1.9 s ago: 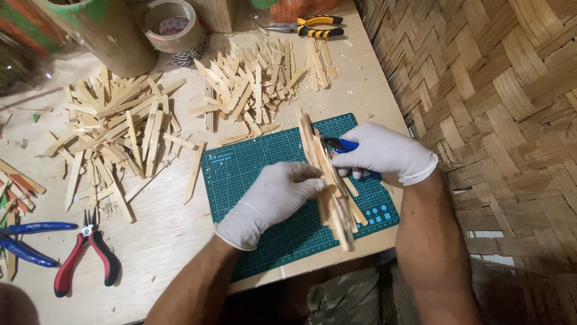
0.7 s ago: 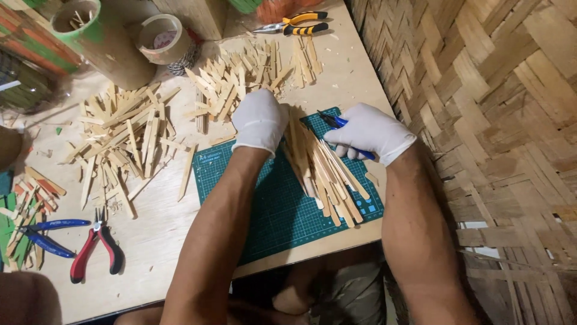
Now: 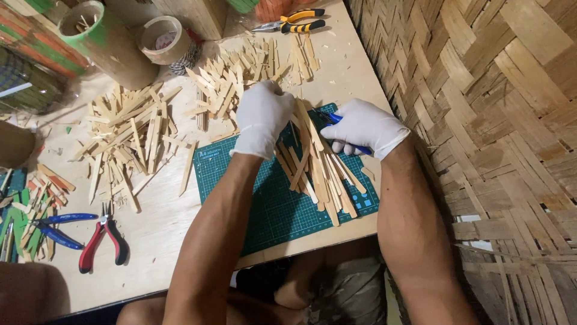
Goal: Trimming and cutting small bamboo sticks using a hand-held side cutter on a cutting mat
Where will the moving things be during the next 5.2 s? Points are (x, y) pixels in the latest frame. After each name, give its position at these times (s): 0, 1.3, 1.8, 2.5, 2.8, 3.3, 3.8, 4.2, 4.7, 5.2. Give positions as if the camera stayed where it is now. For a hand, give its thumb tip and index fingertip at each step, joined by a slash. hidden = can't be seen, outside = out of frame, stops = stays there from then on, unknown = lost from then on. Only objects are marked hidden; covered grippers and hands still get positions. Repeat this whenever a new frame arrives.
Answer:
blue-handled side cutter: (336, 120) (341, 113) (348, 209) (302, 173) (261, 159) (314, 96) (348, 196) (363, 187) (378, 189) (373, 170)
pointed pale bamboo stick: hidden (258, 137) (266, 141) (215, 146) (199, 139) (216, 146) (254, 159) (257, 159) (257, 160) (263, 176)
long flat bamboo stick: hidden hidden hidden hidden hidden hidden (322, 185) (326, 173) (332, 164) (323, 148)
left hand: (288, 99)/(282, 97) (260, 121)/(256, 116) (264, 130)/(254, 114) (211, 133)/(192, 113) (188, 127)/(172, 112) (210, 131)/(202, 116) (249, 146)/(246, 141) (256, 150)/(250, 132) (255, 149)/(256, 142) (267, 162)/(263, 141)
right hand: (322, 134)/(331, 137) (325, 127)/(339, 136) (320, 228)/(341, 188) (288, 177)/(293, 168) (262, 164)/(262, 159) (295, 110)/(299, 108) (323, 217)/(339, 205) (338, 184)/(351, 204) (355, 175)/(351, 197) (349, 161)/(351, 170)

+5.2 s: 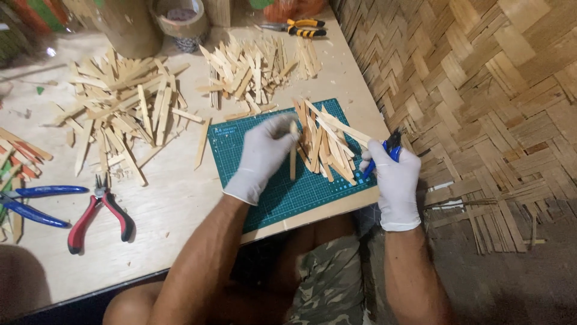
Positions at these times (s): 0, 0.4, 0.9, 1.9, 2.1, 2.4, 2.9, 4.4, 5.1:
blue-handled side cutter: (391, 150) (353, 154) (311, 167) (357, 158) (338, 146) (303, 87) (269, 48) (296, 95) (294, 101)
pointed pale bamboo stick: (293, 153) (305, 166) (278, 149) (304, 151) (302, 150) (258, 122) (250, 116) (273, 122) (272, 126)
long flat bamboo stick: (348, 131) (314, 136) hidden hidden hidden hidden hidden hidden hidden
left hand: (299, 140)/(296, 121) (313, 132)/(315, 128) (283, 135)/(279, 138) (312, 130)/(307, 115) (311, 134)/(310, 124) (252, 107)/(251, 109) (245, 104)/(244, 102) (275, 116)/(266, 101) (275, 120)/(269, 110)
right hand: (370, 143)/(372, 150) (335, 147)/(336, 156) (300, 173)/(302, 165) (328, 163)/(336, 167) (315, 156)/(320, 154) (287, 93)/(298, 107) (264, 61)/(267, 65) (281, 103)/(280, 102) (278, 105)/(276, 102)

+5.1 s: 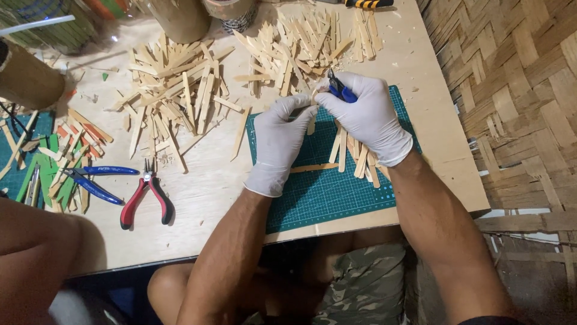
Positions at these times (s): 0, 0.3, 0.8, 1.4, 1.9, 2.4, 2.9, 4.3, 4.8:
blue-handled side cutter: (339, 89) (340, 88) (328, 92) (333, 90) (348, 78) (361, 73) (355, 78) (353, 71) (321, 102)
flat pale bamboo stick: (314, 95) (313, 95) (289, 96) (285, 85) (289, 88) (316, 90) (320, 98) (310, 87) (294, 79)
left hand: (315, 111)/(310, 98) (317, 113)/(316, 103) (277, 84)/(280, 83) (283, 80)/(280, 68) (276, 85)/(278, 83) (310, 111)/(307, 64) (308, 106)/(316, 100) (301, 99)/(307, 96) (288, 90)/(293, 79)
right hand: (319, 94)/(317, 91) (320, 95)/(319, 90) (306, 99)/(308, 102) (305, 94)/(313, 92) (318, 83)/(323, 85) (335, 81)/(343, 82) (327, 89)/(334, 89) (321, 81)/(322, 76) (309, 99)/(310, 99)

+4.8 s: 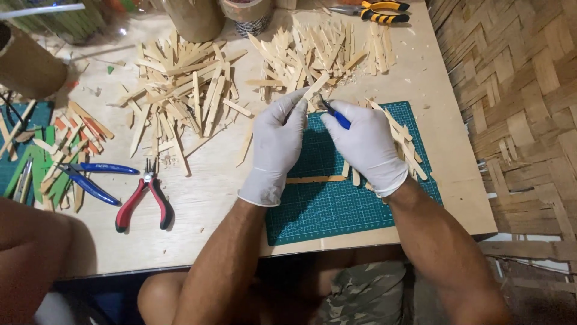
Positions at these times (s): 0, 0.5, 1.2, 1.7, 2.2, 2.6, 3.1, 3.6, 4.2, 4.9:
blue-handled side cutter: (336, 116) (334, 115) (330, 118) (327, 116) (345, 118) (349, 124) (351, 125) (349, 122) (346, 123) (377, 87)
flat pale bamboo stick: (311, 91) (314, 92) (314, 95) (310, 94) (314, 96) (319, 107) (322, 113) (324, 112) (328, 114) (327, 100)
left hand: (305, 102)/(310, 91) (306, 104)/(311, 92) (307, 104)/(312, 94) (304, 104)/(307, 94) (304, 108)/(313, 91) (308, 119)/(318, 101) (307, 123)/(317, 107) (307, 123)/(317, 108) (308, 125)/(318, 109) (311, 112)/(318, 100)
right hand: (324, 112)/(326, 112) (326, 112)/(323, 115) (322, 110)/(327, 127) (319, 111)/(331, 125) (339, 119)/(335, 112) (340, 124)/(335, 115) (342, 127)/(336, 116) (329, 124)/(354, 121) (343, 116)/(355, 117) (354, 92)/(354, 98)

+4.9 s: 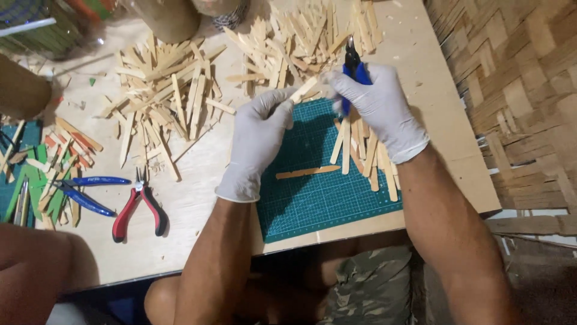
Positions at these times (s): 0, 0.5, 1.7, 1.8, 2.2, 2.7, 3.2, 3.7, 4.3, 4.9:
blue-handled side cutter: (353, 70) (365, 61) (381, 51) (382, 51) (385, 50) (313, 106) (309, 108) (308, 111) (308, 107) (311, 107)
flat pale bamboo stick: (304, 89) (320, 92) (325, 94) (325, 93) (326, 90) (295, 62) (299, 64) stops
left hand: (289, 104)/(296, 91) (300, 100)/(305, 83) (307, 115)/(309, 109) (306, 114)/(308, 108) (305, 114)/(306, 107) (278, 96)/(286, 91) (280, 95)/(287, 90) (279, 96)/(285, 89) (283, 97)/(287, 89) (278, 97)/(284, 91)
right hand: (330, 78)/(332, 84) (330, 77)/(345, 79) (344, 67)/(357, 68) (343, 64)/(356, 66) (347, 61)/(356, 62) (299, 101)/(304, 116) (297, 102)/(305, 125) (286, 115)/(305, 127) (299, 109)/(316, 122) (305, 99)/(317, 122)

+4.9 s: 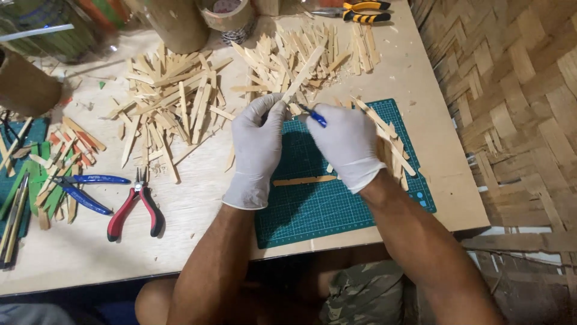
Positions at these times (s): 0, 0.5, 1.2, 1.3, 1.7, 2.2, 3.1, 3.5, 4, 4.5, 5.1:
blue-handled side cutter: (315, 116) (319, 118) (314, 123) (313, 123) (317, 123) (316, 122) (319, 118) (320, 114) (372, 77) (369, 79) (348, 89)
flat pale bamboo stick: (302, 77) (309, 93) (305, 97) (305, 98) (305, 101) (306, 103) (313, 102) (312, 100) (313, 97) (303, 89) (272, 84)
left hand: (283, 104)/(290, 98) (283, 111)/(288, 102) (278, 113)/(286, 107) (279, 113)/(287, 109) (279, 115)/(287, 110) (281, 118)/(290, 111) (284, 114)/(292, 109) (282, 114)/(289, 107) (287, 113)/(294, 105) (305, 105)/(297, 90) (298, 92)/(300, 112)
right hand: (309, 108)/(319, 131) (308, 120)/(316, 112) (306, 128)/(311, 128) (306, 129)/(310, 125) (305, 131)/(311, 125) (305, 124)/(313, 126) (316, 114)/(328, 117) (313, 116)/(329, 121) (332, 79)/(340, 77) (332, 79)/(336, 85) (309, 91)/(318, 89)

